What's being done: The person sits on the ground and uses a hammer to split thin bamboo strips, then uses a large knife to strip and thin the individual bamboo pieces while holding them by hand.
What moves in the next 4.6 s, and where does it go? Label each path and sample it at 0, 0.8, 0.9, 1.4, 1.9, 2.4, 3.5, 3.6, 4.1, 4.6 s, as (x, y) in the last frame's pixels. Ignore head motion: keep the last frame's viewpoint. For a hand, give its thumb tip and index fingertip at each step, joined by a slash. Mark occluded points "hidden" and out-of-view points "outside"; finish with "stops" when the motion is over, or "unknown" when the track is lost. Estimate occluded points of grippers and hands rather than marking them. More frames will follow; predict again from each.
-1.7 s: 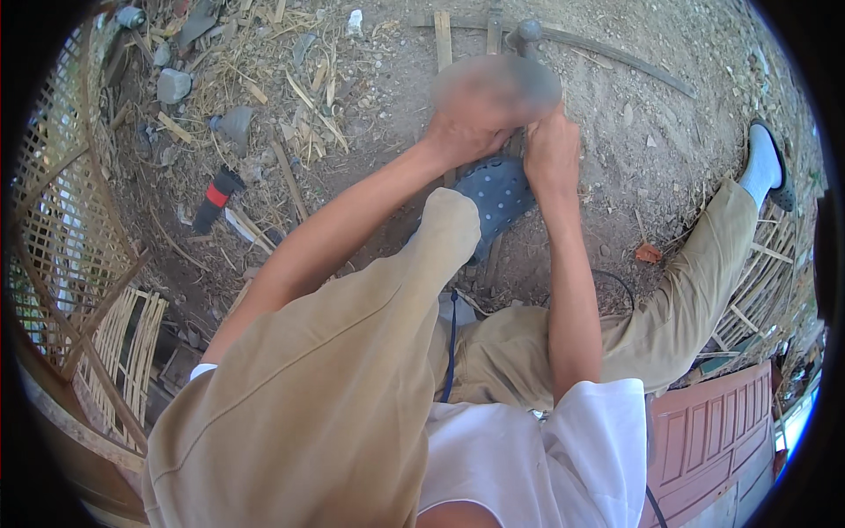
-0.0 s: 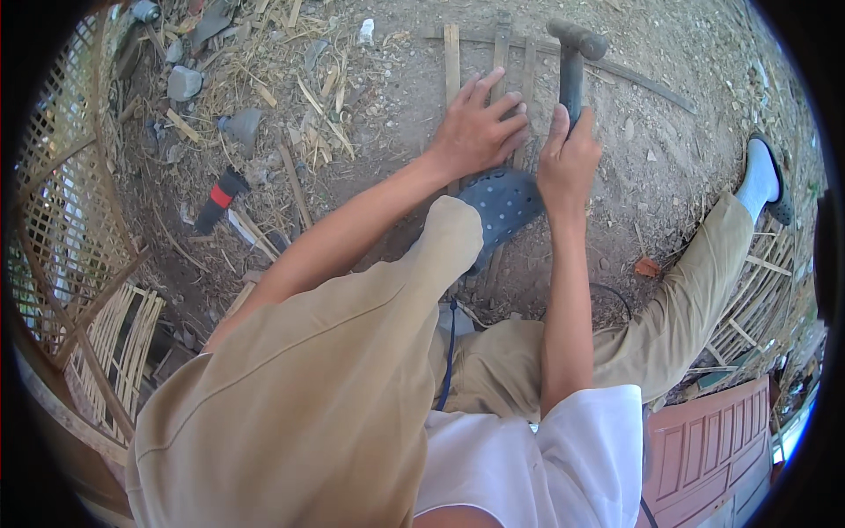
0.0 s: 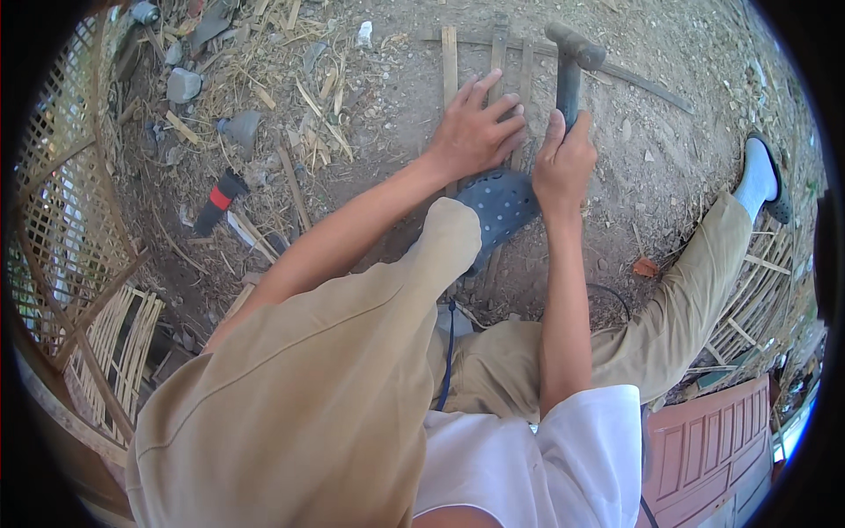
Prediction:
hammer with dark handle: (569, 77) (559, 79) (578, 70) (556, 80) (584, 75) (556, 83) (543, 61) (565, 73) (557, 80) (572, 55)
right hand: (550, 111)/(558, 126) (550, 111)/(560, 124) (559, 102)/(568, 115) (547, 106)/(560, 118) (561, 101)/(569, 118) (551, 107)/(563, 121) (536, 99)/(551, 114) (539, 98)/(552, 114) (544, 108)/(559, 121) (548, 97)/(559, 114)

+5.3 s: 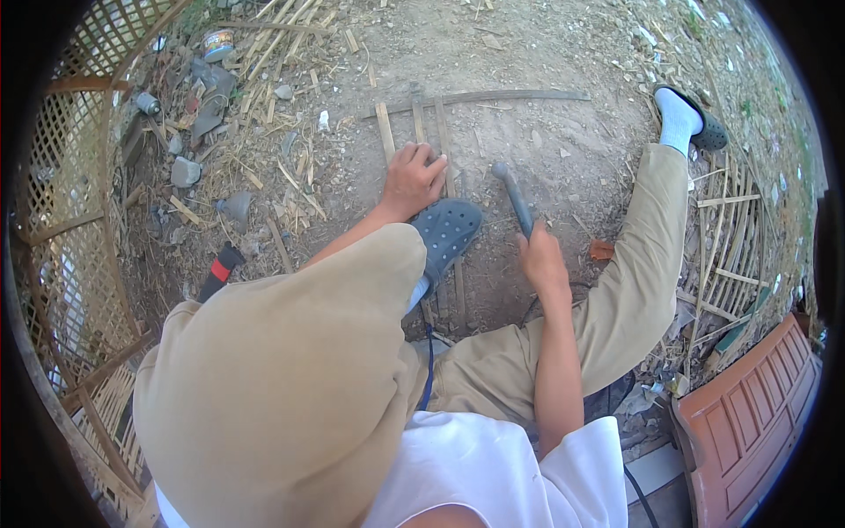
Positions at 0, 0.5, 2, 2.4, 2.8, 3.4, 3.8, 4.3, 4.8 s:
hammer with dark handle: (515, 198) (497, 194) (497, 196) (492, 195) (497, 197) (498, 198) (492, 196) (502, 188) (454, 135)
frame of three bamboo slats and a crosspiece: (421, 135) (421, 135) (407, 152) (387, 158) (389, 157) (412, 151) (425, 140) stops
left hand: (440, 172)/(441, 163) (341, 128)/(350, 116) (399, 96)/(408, 91) (377, 98)/(384, 91) (389, 93)/(385, 87) (431, 82)/(429, 69) (423, 16)/(432, 7) (284, 126)/(285, 133) (118, 281)/(123, 267)
right hand: (521, 230)/(531, 233) (509, 227)/(509, 222) (519, 227)/(518, 220) (515, 225)/(513, 217) (517, 227)/(515, 218) (517, 227)/(521, 219) (506, 228)/(517, 217) (524, 222)/(527, 220) (479, 169)/(494, 160)

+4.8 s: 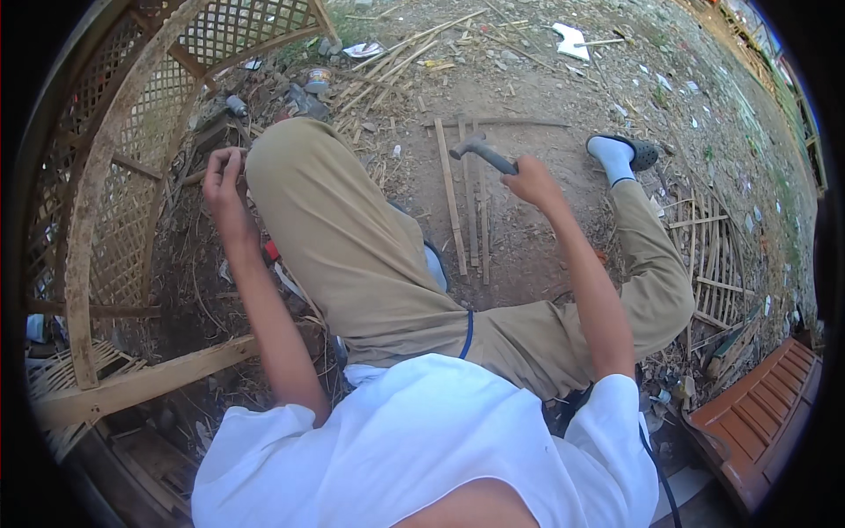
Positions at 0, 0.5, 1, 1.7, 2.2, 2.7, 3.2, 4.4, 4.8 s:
hammer with dark handle: (491, 156) (454, 48) (391, 67) (391, 40) (418, 18) (418, 28) (401, 13) outside outside
thin pale bamboo strip: hidden hidden hidden (392, 71) (395, 78) (416, 57) (442, 58) (465, 3) (465, 3)
left hand: (242, 154)/(248, 151) (466, 44)/(452, 79) (394, 52)/(400, 58) (375, 51)/(374, 53) (405, 34)/(404, 36) (402, 40)/(400, 42) (377, 25)/(376, 26) outside outside
right hand: (506, 177)/(515, 176) (465, 91)/(482, 92) (400, 57)/(412, 69) (403, 80)/(399, 77) (388, 84)/(384, 84) (410, 70)/(406, 68) (422, 73)/(414, 70) (373, 5)/outside outside

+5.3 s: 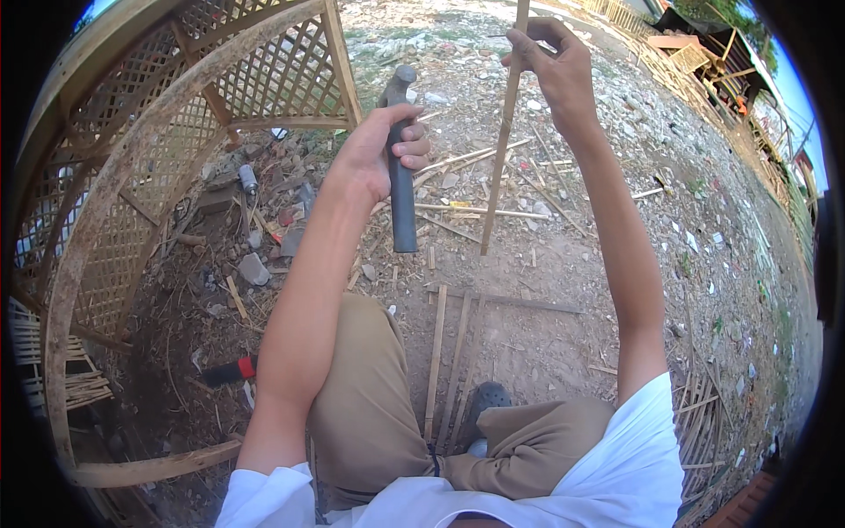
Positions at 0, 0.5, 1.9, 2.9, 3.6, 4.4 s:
hammer with dark handle: (400, 165) (391, 173) (381, 336) stops
flat tan bamboo strip: (507, 121) (507, 150) (458, 211) (427, 247) (272, 334) (231, 479)
left hand: (419, 107)/(405, 121) (418, 110)/(408, 122) (300, 358)/(290, 346) (272, 437)/(268, 430) (290, 362)/(301, 338) (231, 489)/(250, 486)
right hand: (509, 33)/(514, 31) (503, 54)/(506, 56) (437, 190)/(443, 182) (408, 238)/(414, 226) (260, 340)/(257, 323) (297, 448)/(293, 453)

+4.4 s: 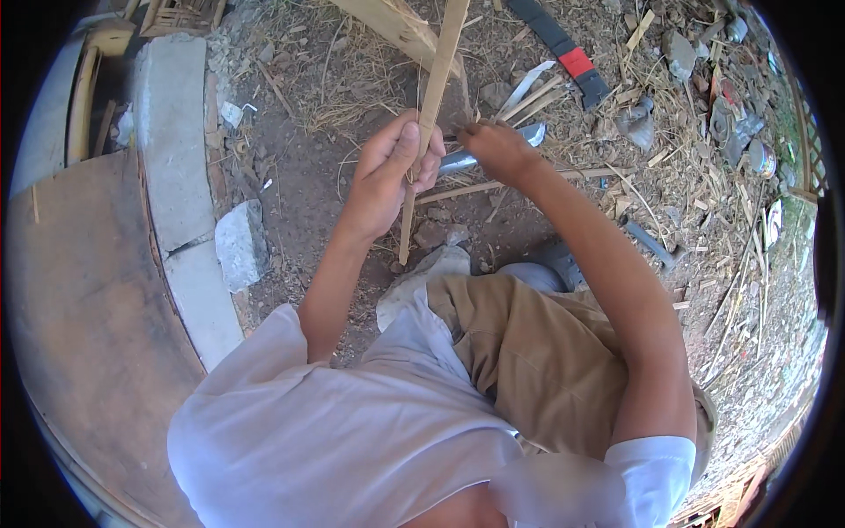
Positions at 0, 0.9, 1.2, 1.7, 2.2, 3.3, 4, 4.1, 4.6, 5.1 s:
flat tan bamboo strip: (429, 112) (463, 144) (497, 167) (527, 218) (410, 126) (708, 422) (690, 411) (698, 407) (690, 406) (700, 406)
large knife with grey handle: (462, 158) (472, 158) (490, 152) (489, 164) (445, 156) (652, 408) (657, 431) (666, 435) (703, 468) (707, 471)
left hand: (409, 121)/(436, 150) (445, 150)/(454, 179) (481, 172)/(486, 202) (510, 219)/(503, 244) (392, 149)/(419, 193) (703, 432)/(702, 421) (698, 425)/(689, 421) (703, 424)/(695, 420) (694, 434)/(688, 429) (706, 440)/(695, 424)
right hand: (480, 148)/(467, 141) (402, 226)/(385, 213) (407, 212)/(400, 205) (408, 209)/(404, 203) (468, 151)/(459, 135) (638, 411)/(647, 403) (646, 443)/(650, 440) (654, 447)/(650, 446) (699, 467)/(694, 466) (706, 470)/(706, 466)

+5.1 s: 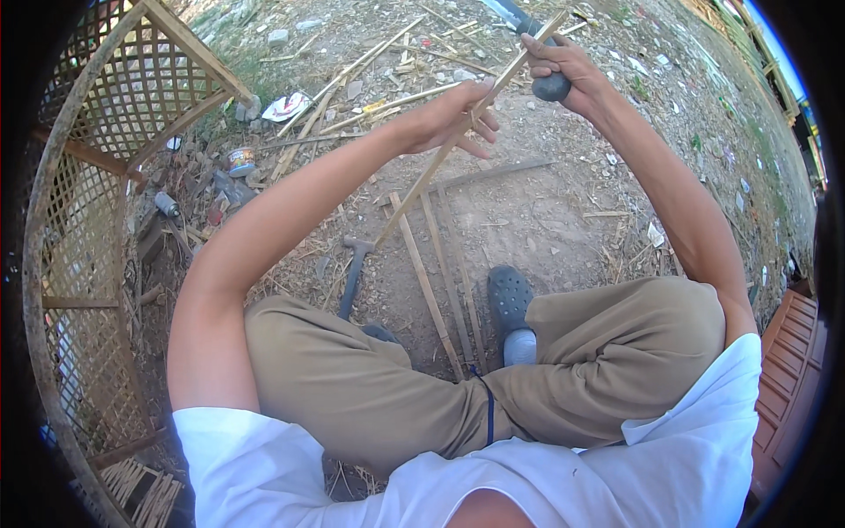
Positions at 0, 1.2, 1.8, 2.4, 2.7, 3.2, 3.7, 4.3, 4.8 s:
flat tan bamboo strip: (462, 129) (541, 82) (550, 66) (494, 92) (511, 101) (504, 102) (477, 98) (473, 100) (448, 119)
large knife with grey handle: (528, 32) (627, 61) (614, 135) (576, 110) (540, 97) (532, 116) (508, 123) (493, 130) (488, 178)
left hand: (490, 85)/(492, 106) (429, 126)/(437, 105) (437, 7)/(442, 7) (487, 35)/(481, 29) (510, 28)/(488, 25) (491, 33)/(461, 37) (453, 28)/(426, 36) (439, 23)/(416, 37) (391, 53)/(372, 62)
right hand: (528, 38)/(527, 37) (638, 63)/(638, 66) (620, 124)/(617, 134) (584, 149)/(594, 151) (547, 136)/(562, 127) (529, 166)/(535, 160) (514, 189)/(523, 186) (504, 192)/(517, 191) (492, 215)/(505, 207)

